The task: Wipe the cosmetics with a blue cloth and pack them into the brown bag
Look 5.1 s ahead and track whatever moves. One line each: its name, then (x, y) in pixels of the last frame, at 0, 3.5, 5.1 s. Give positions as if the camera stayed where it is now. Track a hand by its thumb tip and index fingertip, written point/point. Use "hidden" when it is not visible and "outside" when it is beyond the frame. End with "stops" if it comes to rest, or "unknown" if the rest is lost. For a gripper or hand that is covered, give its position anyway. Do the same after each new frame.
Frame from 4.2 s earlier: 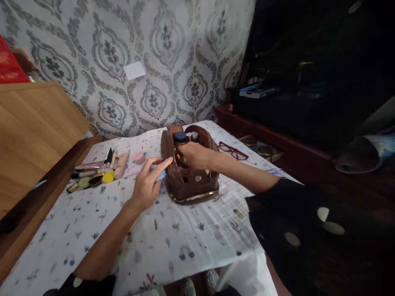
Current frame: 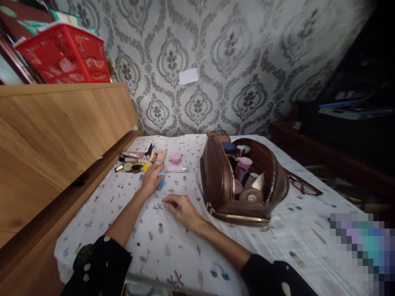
beige foundation bottle with black cap: (130, 160) hidden (175, 193)
right hand: (167, 204)/(161, 203) (171, 208)/(163, 204) (168, 203)/(171, 189)

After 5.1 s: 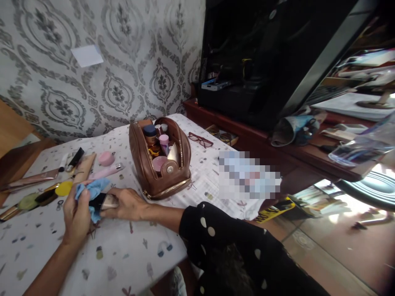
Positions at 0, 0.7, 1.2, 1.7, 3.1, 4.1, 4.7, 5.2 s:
blue cloth: hidden (93, 201) (88, 202) (85, 203) (85, 212) (94, 196) (91, 198) (86, 208)
beige foundation bottle with black cap: (104, 201) (104, 207) (102, 205) (101, 207) (103, 207) (103, 214) (105, 210) (103, 201)
right hand: (98, 218)/(101, 199) (99, 224)/(103, 208) (99, 220)/(99, 207) (99, 220)/(98, 206) (102, 220)/(101, 197) (87, 218)/(97, 212) (96, 206)/(96, 209) (98, 198)/(99, 202)

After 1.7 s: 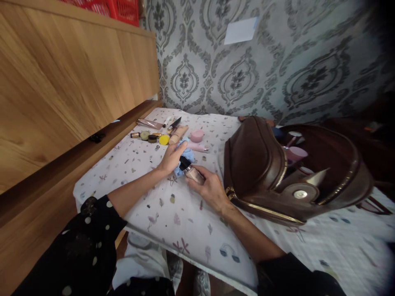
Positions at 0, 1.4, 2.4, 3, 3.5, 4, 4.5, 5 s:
blue cloth: (185, 160) (182, 165) (192, 159) (192, 159) (186, 164) (202, 163) (215, 189) (193, 157)
beige foundation bottle with black cap: (191, 171) (193, 172) (193, 177) (197, 176) (200, 169) (208, 168) (208, 162) (209, 167)
left hand: (188, 140)/(185, 153) (197, 152)/(189, 160) (200, 158)/(192, 163) (200, 159)/(194, 162) (190, 144)/(194, 150) (201, 165)/(211, 154) (213, 189)/(226, 191) (194, 153)/(198, 146)
right hand: (186, 178)/(186, 168) (187, 180)/(191, 163) (188, 172)/(188, 172) (195, 168)/(191, 170) (199, 163)/(196, 167) (209, 160)/(207, 161) (216, 155)/(206, 169) (211, 159)/(208, 161)

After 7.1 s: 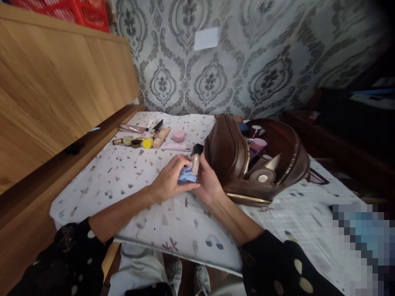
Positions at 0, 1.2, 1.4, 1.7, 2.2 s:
blue cloth: (186, 173) (207, 198) (246, 196) (262, 187) hidden
beige foundation bottle with black cap: (196, 160) (286, 154) (347, 143) (360, 133) (336, 119)
left hand: (196, 183)/(192, 169) (233, 159)/(228, 176) (274, 145)/(264, 179) (297, 133)/(278, 168) unknown
right hand: (197, 150)/(190, 158) (290, 170)/(288, 129) (352, 154)/(351, 130) (370, 128)/(351, 123) (327, 128)/(333, 117)

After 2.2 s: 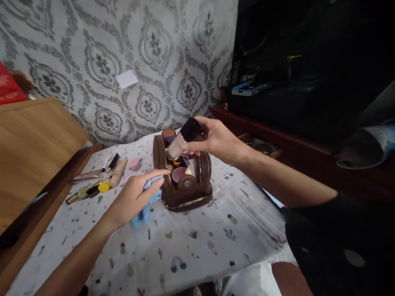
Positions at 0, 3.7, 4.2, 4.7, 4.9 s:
blue cloth: hidden (158, 199) (157, 198) (137, 198) (123, 200)

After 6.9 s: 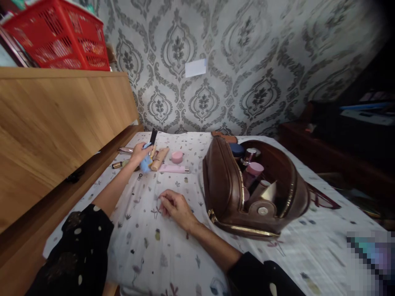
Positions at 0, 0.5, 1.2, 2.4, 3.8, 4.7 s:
blue cloth: (146, 163) (160, 208) (173, 207) (159, 189) (171, 197) (167, 191)
black cosmetic tube: (152, 139) (178, 178) (166, 178) (170, 192) (180, 197) (174, 194)
left hand: (155, 147)/(151, 150) (170, 187)/(169, 188) (172, 203)/(182, 200) (155, 190)/(163, 182) (165, 196)/(173, 193) (161, 192)/(167, 184)
right hand: (159, 198)/(159, 201) (163, 196)/(169, 194) (172, 201)/(175, 202) (174, 198)/(175, 195) (176, 202)/(175, 199) (175, 191)/(181, 199)

